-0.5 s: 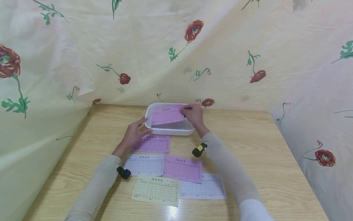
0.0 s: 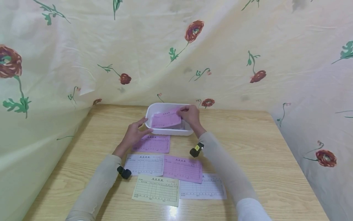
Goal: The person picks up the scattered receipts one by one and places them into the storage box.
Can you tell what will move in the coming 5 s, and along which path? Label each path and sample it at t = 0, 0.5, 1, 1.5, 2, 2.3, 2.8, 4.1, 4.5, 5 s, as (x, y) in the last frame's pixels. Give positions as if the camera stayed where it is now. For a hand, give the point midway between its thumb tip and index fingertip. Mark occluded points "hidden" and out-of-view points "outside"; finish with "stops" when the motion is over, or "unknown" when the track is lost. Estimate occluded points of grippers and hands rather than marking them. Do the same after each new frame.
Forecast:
white receipt: (145, 165) (145, 165) (145, 165) (145, 165) (145, 165) (145, 165) (145, 165) (154, 158) (160, 153) (166, 143)
right hand: (184, 112) (190, 106) (195, 111) (184, 136) (175, 151) (171, 157) (169, 158) (176, 150) (183, 146) (190, 136)

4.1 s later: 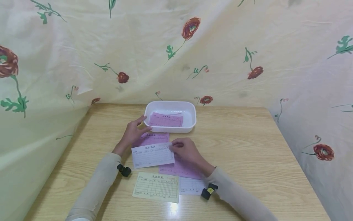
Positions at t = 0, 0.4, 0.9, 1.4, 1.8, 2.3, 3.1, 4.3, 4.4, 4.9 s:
white receipt: (153, 155) (159, 151) (165, 140) (168, 126) (171, 115) (170, 109) (166, 113) (165, 121) stops
right hand: (175, 147) (182, 143) (188, 134) (192, 120) (194, 110) (193, 104) (186, 108) (188, 107) (190, 108) (202, 120)

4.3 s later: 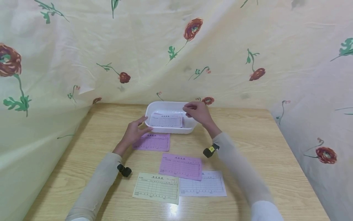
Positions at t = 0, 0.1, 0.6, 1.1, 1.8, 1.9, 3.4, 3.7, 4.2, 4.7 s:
pink receipt: (181, 168) (181, 168) (181, 168) (181, 168) (181, 168) (181, 168) (182, 165) (185, 163) (187, 156) (187, 136)
right hand: (190, 108) (191, 108) (203, 121) (209, 142) (207, 160) (207, 161) (206, 161) (208, 157) (210, 149) (210, 129)

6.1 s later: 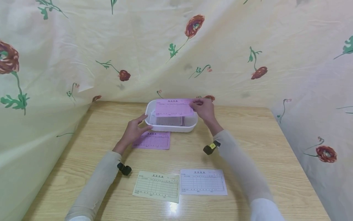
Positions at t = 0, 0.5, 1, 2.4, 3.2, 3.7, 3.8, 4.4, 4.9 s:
pink receipt: (175, 108) (168, 110) (165, 115) (167, 120) stops
right hand: (197, 103) (189, 105) (184, 109) (202, 117) (221, 145) (226, 159) (225, 163) (226, 171) (226, 173)

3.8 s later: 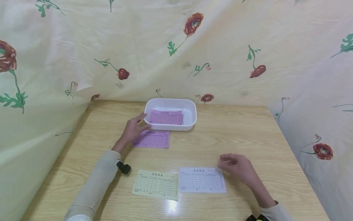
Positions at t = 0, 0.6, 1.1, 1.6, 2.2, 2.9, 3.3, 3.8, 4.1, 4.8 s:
white receipt: (202, 180) (202, 180) (202, 180) (204, 179) (206, 168) (199, 147) (194, 136) (189, 118) (183, 108) (172, 106)
right hand: (224, 161) (224, 170) (224, 172) (225, 169) (227, 159) (223, 141) (218, 129) (213, 112) (206, 103) (193, 100)

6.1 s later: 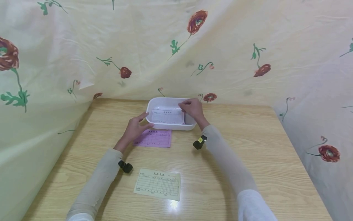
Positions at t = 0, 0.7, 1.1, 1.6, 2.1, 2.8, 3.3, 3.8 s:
yellow receipt: (158, 185) (158, 185) (158, 185) (158, 185) (158, 185) (158, 185) (161, 186) (166, 182)
right hand: (186, 105) (195, 108) (196, 129) (189, 160) (184, 173) (184, 180) (185, 176) (187, 167)

